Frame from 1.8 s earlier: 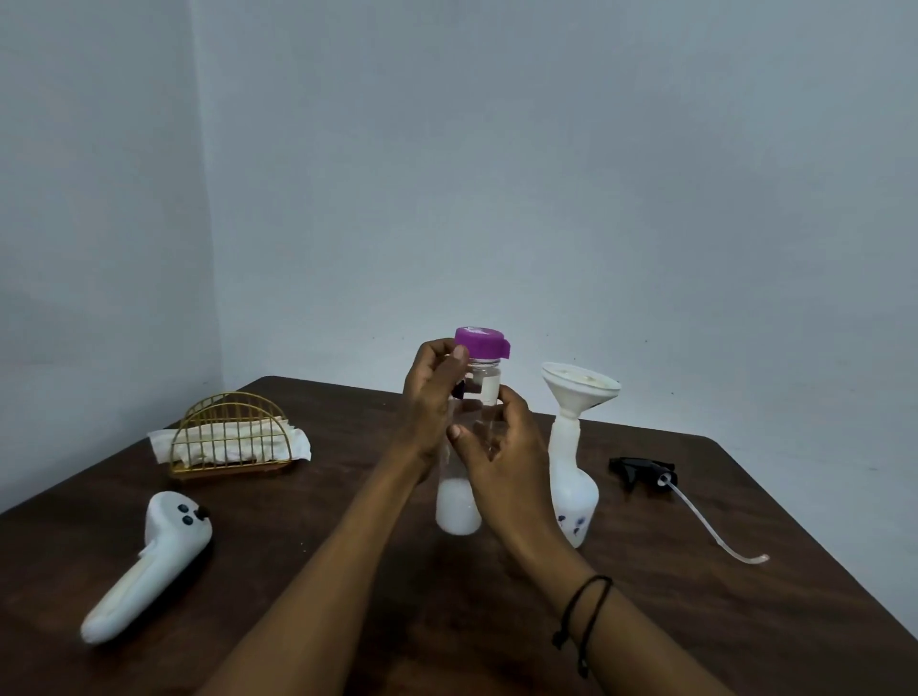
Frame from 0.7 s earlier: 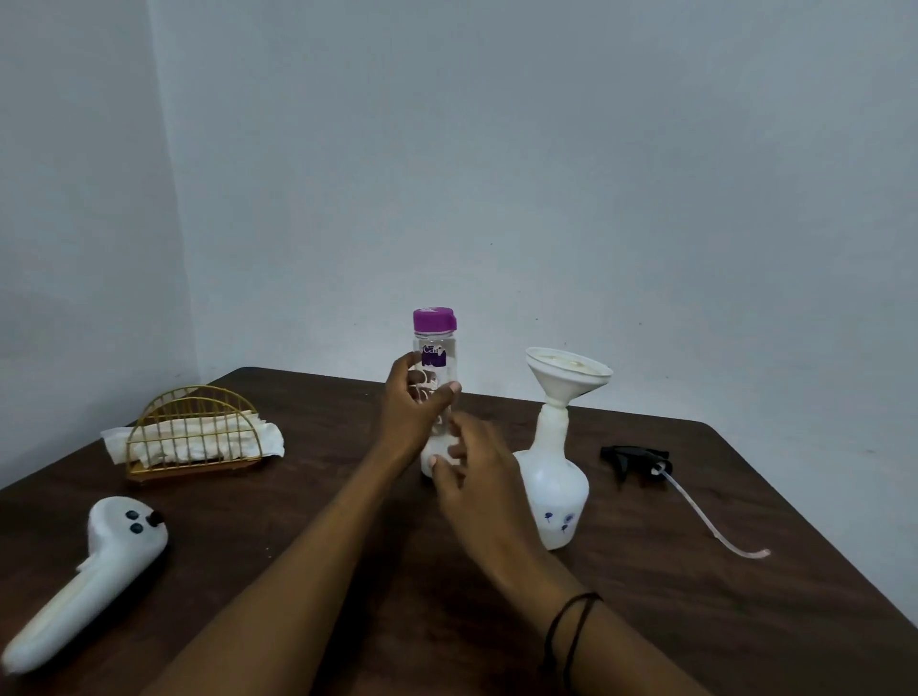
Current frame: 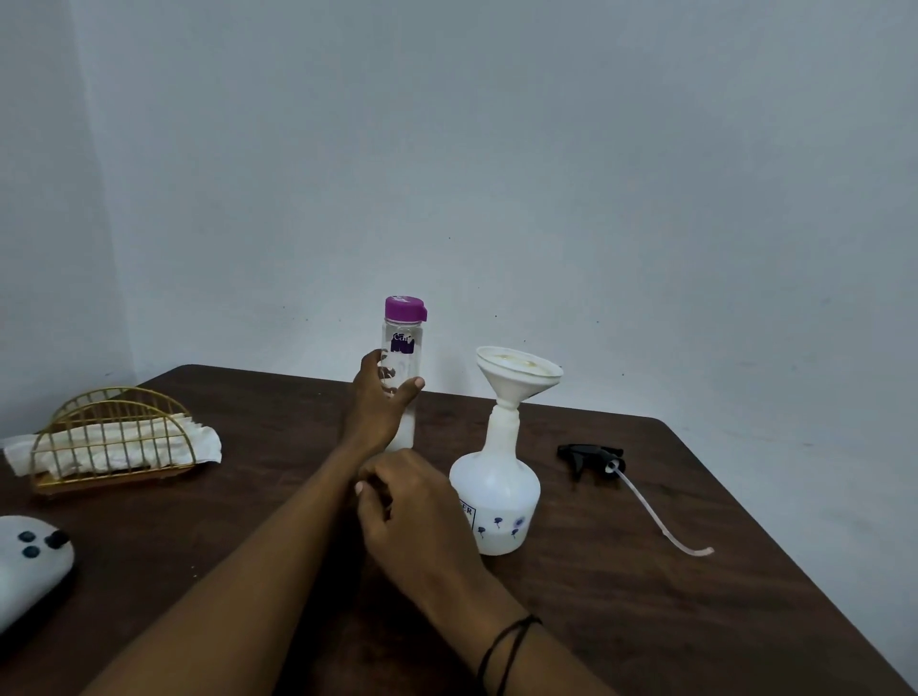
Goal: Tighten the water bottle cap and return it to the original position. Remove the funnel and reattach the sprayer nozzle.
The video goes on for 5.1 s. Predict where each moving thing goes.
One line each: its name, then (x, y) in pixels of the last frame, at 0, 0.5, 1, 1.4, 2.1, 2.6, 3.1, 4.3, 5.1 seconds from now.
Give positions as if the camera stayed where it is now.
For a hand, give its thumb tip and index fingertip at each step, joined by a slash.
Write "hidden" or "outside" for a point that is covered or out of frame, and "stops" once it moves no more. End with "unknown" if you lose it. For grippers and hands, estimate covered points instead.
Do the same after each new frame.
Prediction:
white plastic funnel: (515, 376) (517, 377) (520, 377) (531, 362) (524, 413) (528, 428) (538, 441) stops
black trigger nozzle with tube: (591, 459) (591, 459) (591, 459) (591, 459) (591, 459) (591, 459) (591, 459) (651, 254) (635, 220)
white spray bottle with flower print: (495, 491) (495, 491) (508, 513) (499, 508) (502, 498) (519, 497) (525, 498) (528, 502) (517, 501)
left hand: (422, 381)/(391, 357) (383, 377)/(380, 383) (521, 468)/(502, 419) (521, 468)/(507, 440) (515, 470)/(497, 451) (514, 469)/(495, 449) (514, 468)/(495, 443) (519, 468)/(499, 452) (513, 460)/(500, 436)
right hand: (361, 476)/(357, 479) (445, 380)/(450, 355) (495, 396)/(546, 361) (513, 382)/(557, 358) (517, 416)/(524, 442) (514, 444)/(519, 453) (609, 468)/(612, 461) (622, 298)/(624, 289) (608, 273)/(610, 257)

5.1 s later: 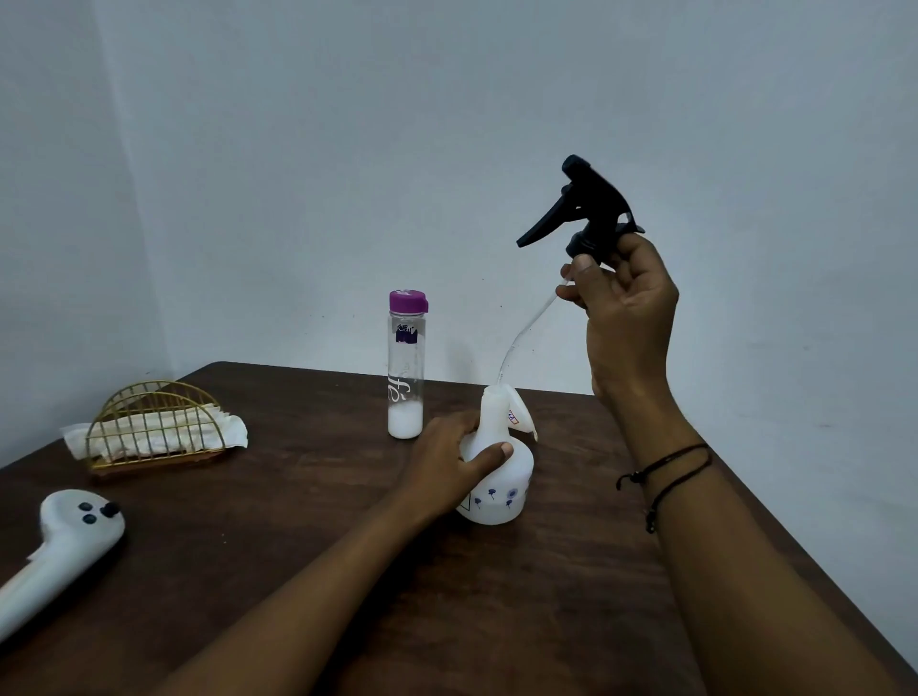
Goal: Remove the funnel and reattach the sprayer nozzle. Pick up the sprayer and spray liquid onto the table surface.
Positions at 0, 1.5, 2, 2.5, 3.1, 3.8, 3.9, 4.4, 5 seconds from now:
black trigger nozzle with tube: (595, 208) (484, 362) (479, 363) (480, 361) (475, 359) (488, 363) (488, 365) (472, 367) (451, 372)
white spray bottle with flower print: (496, 468) (494, 469) (491, 469) (493, 468) (495, 468) (504, 477) (504, 479) (496, 476) (480, 481)
left hand: (508, 438)/(497, 417) (509, 436)/(497, 422) (508, 437)/(489, 438) (508, 436)/(489, 428) (508, 434)/(484, 425) (515, 439)/(497, 389) (517, 443)/(503, 395) (309, 359)/(314, 366) (345, 418)/(343, 426)
right hand: (583, 259)/(587, 244) (482, 409)/(494, 384) (491, 398)/(502, 387) (492, 394)/(484, 387) (490, 395)/(479, 386) (464, 397)/(471, 388) (468, 401)/(470, 390) (460, 400)/(459, 389) (447, 412)/(440, 397)

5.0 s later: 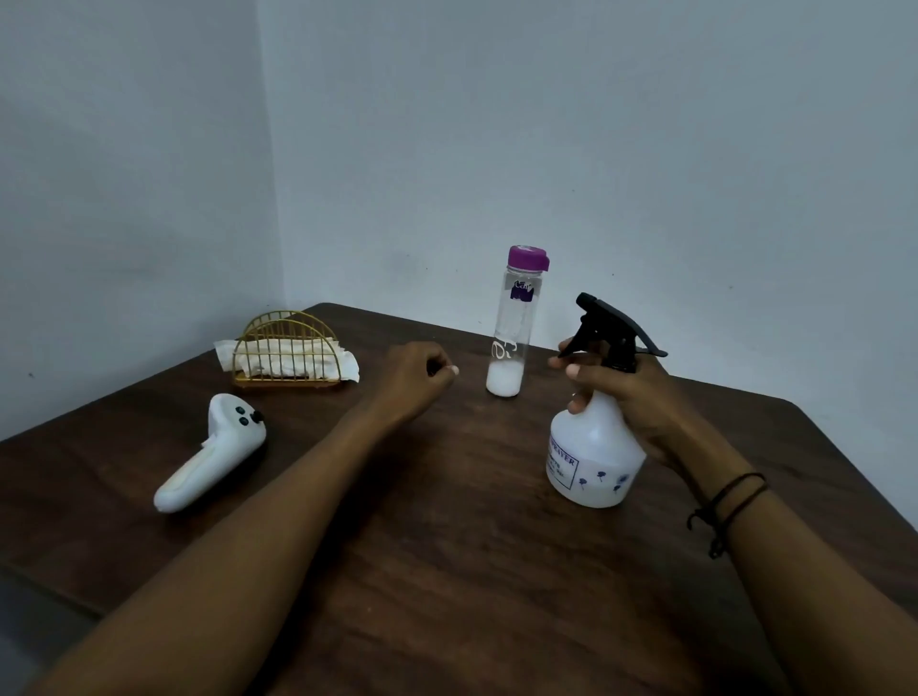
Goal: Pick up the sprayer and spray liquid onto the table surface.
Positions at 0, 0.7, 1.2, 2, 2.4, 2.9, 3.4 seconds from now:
black trigger nozzle with tube: (612, 329) (674, 385) (664, 469) (641, 460) (650, 435) (762, 347) (708, 373)
white spray bottle with flower print: (595, 448) (805, 564) (896, 626) (848, 602) (826, 579) (713, 492) (700, 533)
left hand: (456, 367)/(452, 376) (482, 395)/(465, 417) (480, 395)/(458, 420) (489, 401)/(461, 425) (493, 401)/(468, 425) (495, 401)/(468, 423) (506, 409)/(488, 427)
right hand: (568, 374)/(560, 359) (666, 459)/(643, 450) (665, 532)/(682, 530) (658, 521)/(673, 522) (652, 502)/(652, 481) (698, 391)/(677, 361) (657, 401)/(639, 397)

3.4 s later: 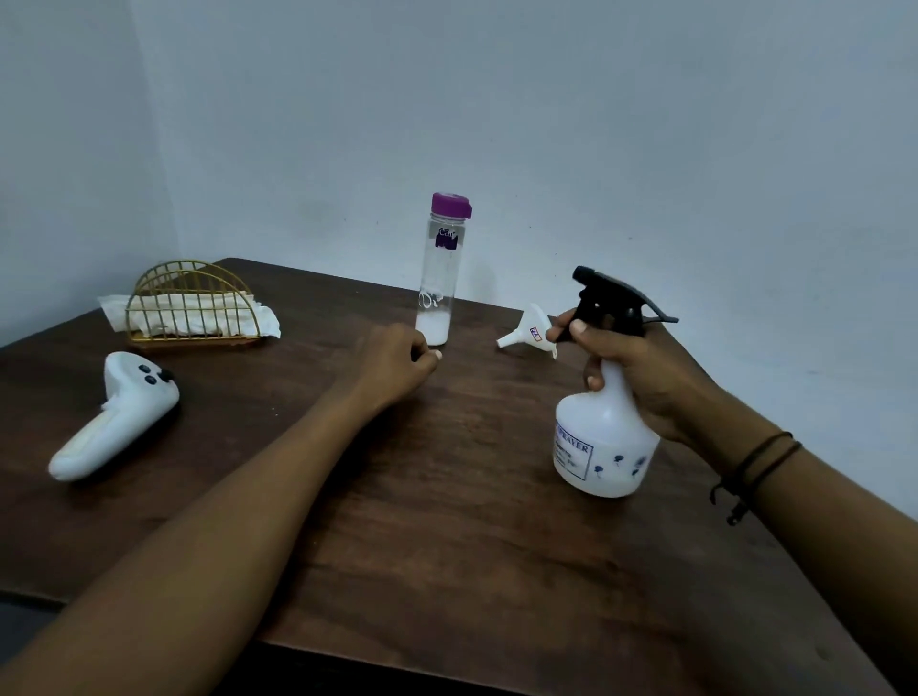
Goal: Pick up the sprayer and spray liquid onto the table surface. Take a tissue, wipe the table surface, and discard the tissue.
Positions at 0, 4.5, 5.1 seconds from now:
white paper tissue: hidden (213, 279) (223, 256)
right hand: (572, 329)/(556, 327) (246, 293)/(252, 280) (271, 244)/(267, 248)

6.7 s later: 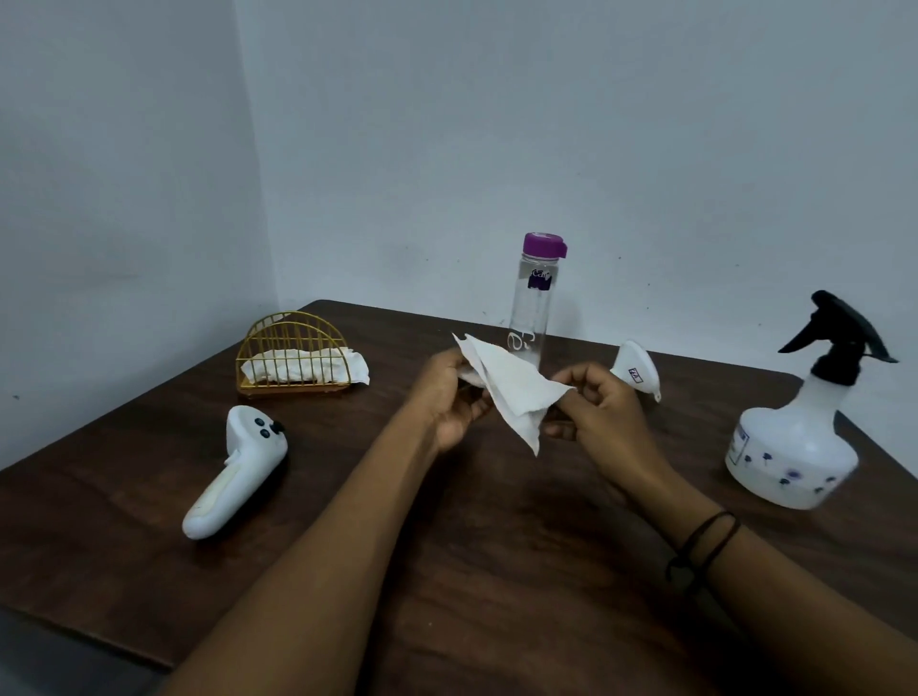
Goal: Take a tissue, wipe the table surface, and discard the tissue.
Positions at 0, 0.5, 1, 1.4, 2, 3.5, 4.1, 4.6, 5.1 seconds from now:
white paper tissue: (514, 387) (512, 375) (533, 379) (547, 399) (561, 395) (600, 487) (562, 446) (610, 463) (687, 533)
left hand: (477, 353)/(497, 353) (488, 358)/(496, 351) (498, 364)/(511, 345) (514, 350)/(518, 362) (514, 360)/(513, 345) (543, 452)/(570, 454) (524, 420)/(550, 411) (541, 422)/(553, 415) (632, 459)/(643, 451)
right hand: (553, 393)/(550, 389) (562, 385)/(554, 401) (578, 387)/(578, 374) (601, 370)/(591, 370) (615, 379)/(603, 377) (621, 524)/(622, 508) (577, 459)/(566, 462) (628, 469)/(590, 454) (687, 525)/(658, 507)

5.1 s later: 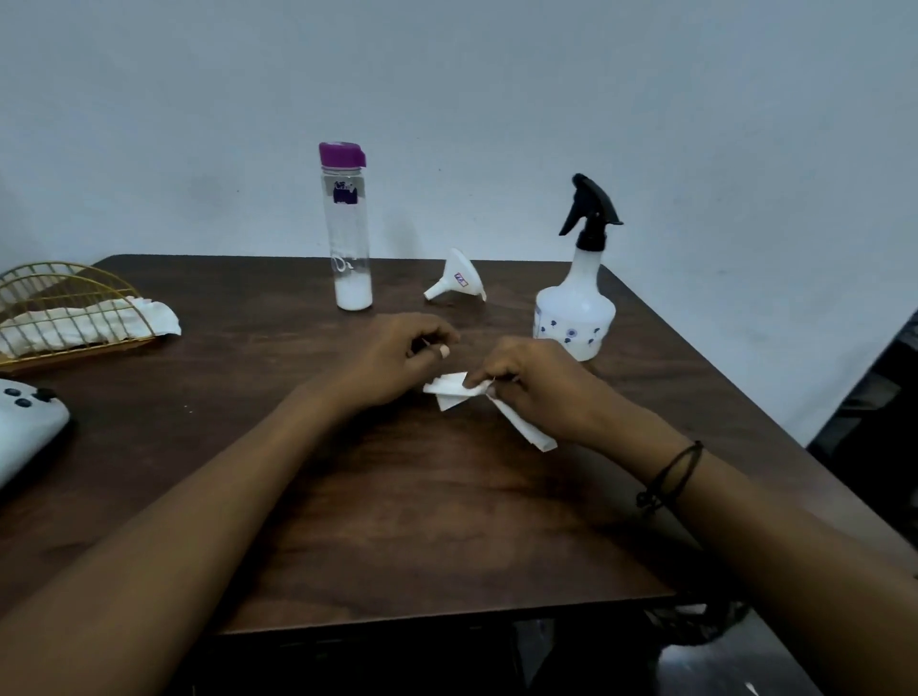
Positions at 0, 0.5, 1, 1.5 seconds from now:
white paper tissue: (491, 397) (694, 436) (866, 464) (766, 516)
left hand: (445, 348)/(456, 340) (591, 379)/(604, 372) (737, 420)/(723, 416) (741, 412)/(737, 404)
right hand: (491, 391)/(467, 382) (715, 415)/(692, 415) (893, 455)/(900, 437) (778, 518)/(781, 517)

